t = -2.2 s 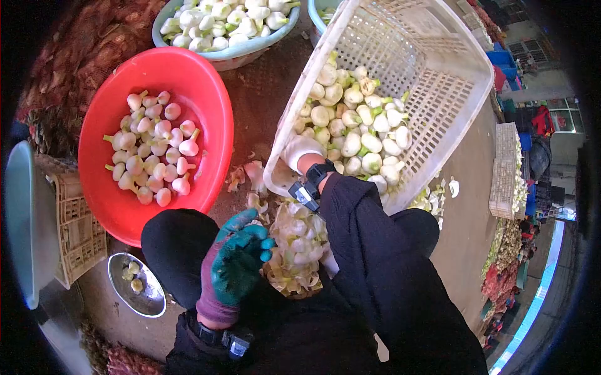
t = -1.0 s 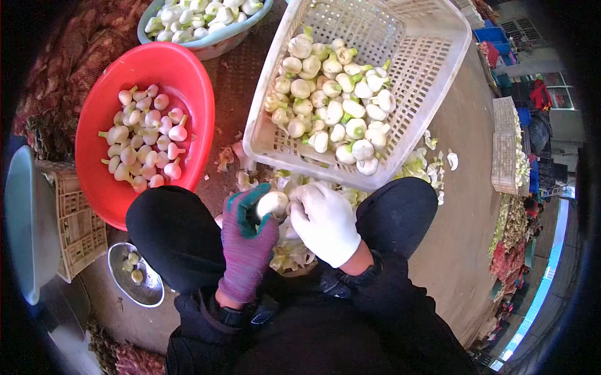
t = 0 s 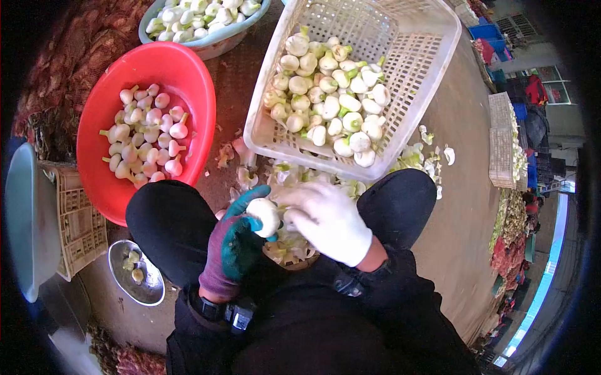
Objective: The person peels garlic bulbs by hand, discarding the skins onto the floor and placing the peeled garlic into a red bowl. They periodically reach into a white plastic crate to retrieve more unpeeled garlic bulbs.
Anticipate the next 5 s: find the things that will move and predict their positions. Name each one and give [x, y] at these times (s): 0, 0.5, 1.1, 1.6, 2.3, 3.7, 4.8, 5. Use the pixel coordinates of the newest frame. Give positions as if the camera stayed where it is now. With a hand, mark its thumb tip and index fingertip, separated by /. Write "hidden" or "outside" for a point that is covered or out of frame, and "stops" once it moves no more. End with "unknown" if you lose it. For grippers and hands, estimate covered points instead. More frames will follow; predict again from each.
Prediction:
white garlic bulb: [263, 217] [272, 229] [271, 216] [121, 121] hidden hidden hidden hidden
white garlic bulb: hidden hidden hidden hidden [267, 158] [270, 218] [218, 183] [123, 119]
left hand: [253, 218]/[263, 190] [280, 251]/[277, 198] [273, 227]/[270, 192] [117, 166]/[139, 137] [264, 173]/[249, 142] [280, 225]/[275, 191] [183, 183]/[214, 157] [123, 161]/[150, 134]
right hand: [289, 215]/[287, 200] [289, 219]/[286, 214] [289, 218]/[280, 210] [302, 150]/[310, 148] [275, 160]/[274, 145] [289, 214]/[288, 207] [320, 188]/[318, 184] [317, 155]/[315, 147]

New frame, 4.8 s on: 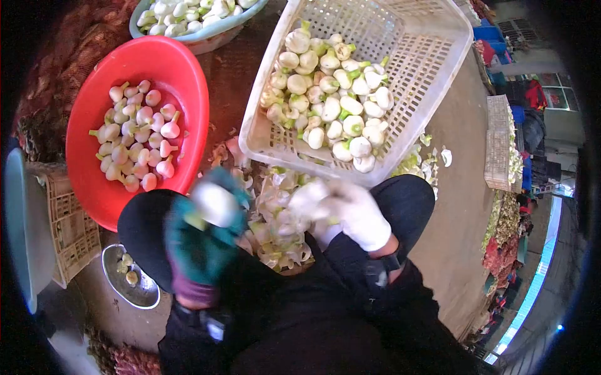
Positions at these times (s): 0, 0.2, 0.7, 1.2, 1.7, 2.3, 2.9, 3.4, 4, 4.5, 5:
white garlic bulb: [214, 203] [107, 132] hidden hidden hidden hidden hidden hidden hidden hidden hidden
white garlic bulb: hidden hidden [284, 161] [266, 203] [264, 210] [259, 219] [266, 228] [264, 225] [273, 247] [261, 223] [152, 153]
left hand: [176, 206]/[208, 173] [110, 179]/[137, 146] [266, 199]/[255, 169] [269, 218]/[254, 188] [262, 227]/[247, 197] [256, 234]/[247, 202] [251, 235]/[259, 202] [271, 239]/[271, 204] [275, 272]/[275, 213] [276, 236]/[261, 192] [148, 186]/[164, 150]
right hand: [321, 203]/[319, 196] [316, 162]/[315, 154] [290, 161]/[284, 153] [289, 208]/[290, 199] [284, 213]/[287, 205] [291, 209]/[290, 202] [315, 195]/[313, 190] [285, 230]/[284, 220] [340, 215]/[325, 221] [277, 238]/[275, 221] [303, 195]/[309, 181]

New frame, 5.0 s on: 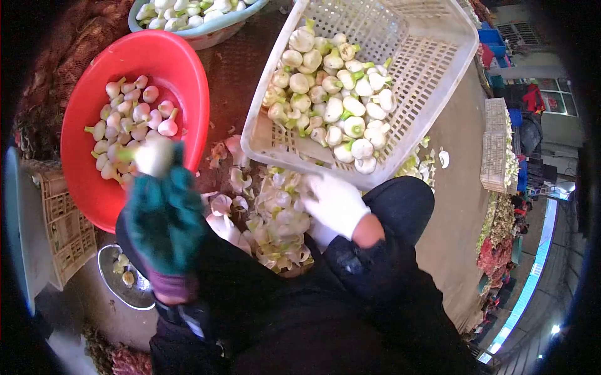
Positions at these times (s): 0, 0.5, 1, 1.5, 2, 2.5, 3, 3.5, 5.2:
white garlic bulb: hidden hidden [276, 189] [272, 206] [270, 218] [268, 239] [277, 250] [268, 248] [121, 148]
left hand: [150, 192]/[166, 152] [223, 190]/[236, 169] [277, 203]/[265, 169] [268, 221]/[260, 192] [268, 233]/[257, 203] [260, 250]/[271, 221] [289, 268]/[285, 226] [282, 271]/[267, 209] [125, 195]/[140, 162]
right hand: [307, 197]/[312, 184] [268, 114]/[279, 116] [293, 198]/[281, 175] [294, 205]/[296, 198] [285, 230]/[293, 219] [317, 216]/[318, 207] [292, 238]/[290, 227] [306, 237]/[301, 230] [309, 216]/[320, 211]

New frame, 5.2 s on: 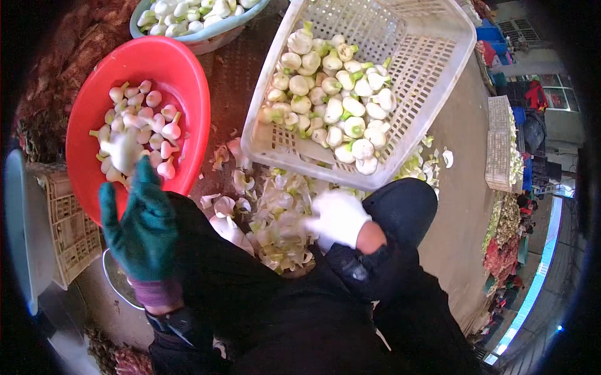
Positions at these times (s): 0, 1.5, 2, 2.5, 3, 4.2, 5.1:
white garlic bulb: hidden [270, 209] [262, 224] [280, 241] [257, 228] hidden hidden
white garlic bulb: hidden hidden hidden hidden hidden [269, 197] [259, 214]
left hand: [127, 195]/[142, 164] [272, 221]/[260, 194] [253, 241]/[257, 203] [289, 261]/[282, 213] [231, 233]/[247, 192] [268, 209]/[258, 179] [263, 229]/[247, 203]
right hand: [309, 216]/[321, 212] [288, 209]/[294, 203] [313, 209]/[313, 201] [292, 219]/[287, 211] [339, 181]/[329, 175] [292, 197]/[280, 181] [285, 214]/[285, 208]

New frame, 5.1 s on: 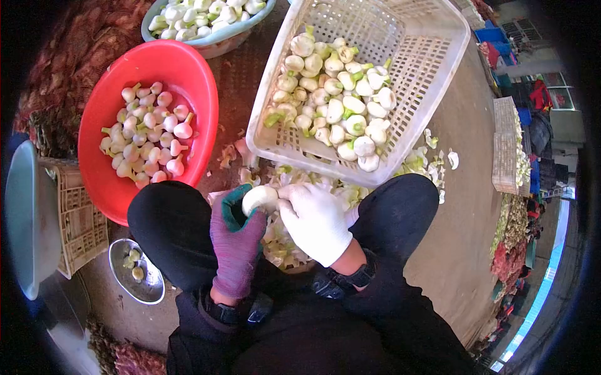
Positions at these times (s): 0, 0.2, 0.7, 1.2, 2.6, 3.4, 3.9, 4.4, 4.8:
white garlic bulb: [260, 201] [262, 203] [259, 206] [268, 219] [262, 214] hidden hidden hidden hidden
large white garlic bulb: [302, 45] [302, 45] [302, 45] [302, 45] [302, 45] [288, 109] [277, 166] [276, 187] [267, 208]
left hand: [264, 215]/[249, 190] [262, 214]/[247, 191] [258, 218]/[246, 195] [252, 222]/[265, 200] [239, 213]/[256, 191] [218, 162]/[235, 146] [277, 181]/[268, 151] [275, 206]/[261, 175] [252, 211]/[262, 187]
right hand: [285, 201]/[285, 196] [284, 198]/[284, 194] [283, 201]/[284, 199] [291, 218]/[292, 204] [309, 235]/[315, 229] [294, 52]/[300, 45] [296, 174]/[284, 150] [297, 191]/[299, 184] [310, 202]/[313, 192]

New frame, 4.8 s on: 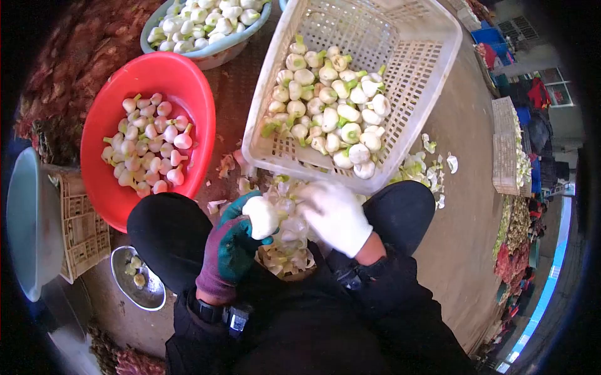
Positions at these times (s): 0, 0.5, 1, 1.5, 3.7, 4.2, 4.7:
large white garlic bulb: [260, 217] [278, 242] [265, 239] [269, 118] hidden hidden hidden
left hand: [246, 220]/[256, 196] [279, 259]/[276, 209] [247, 234]/[259, 196] [255, 149]/[250, 113] unknown
right hand: [303, 210]/[306, 201] [290, 223]/[286, 214] [313, 200]/[310, 196] [297, 164]/[290, 151] unknown

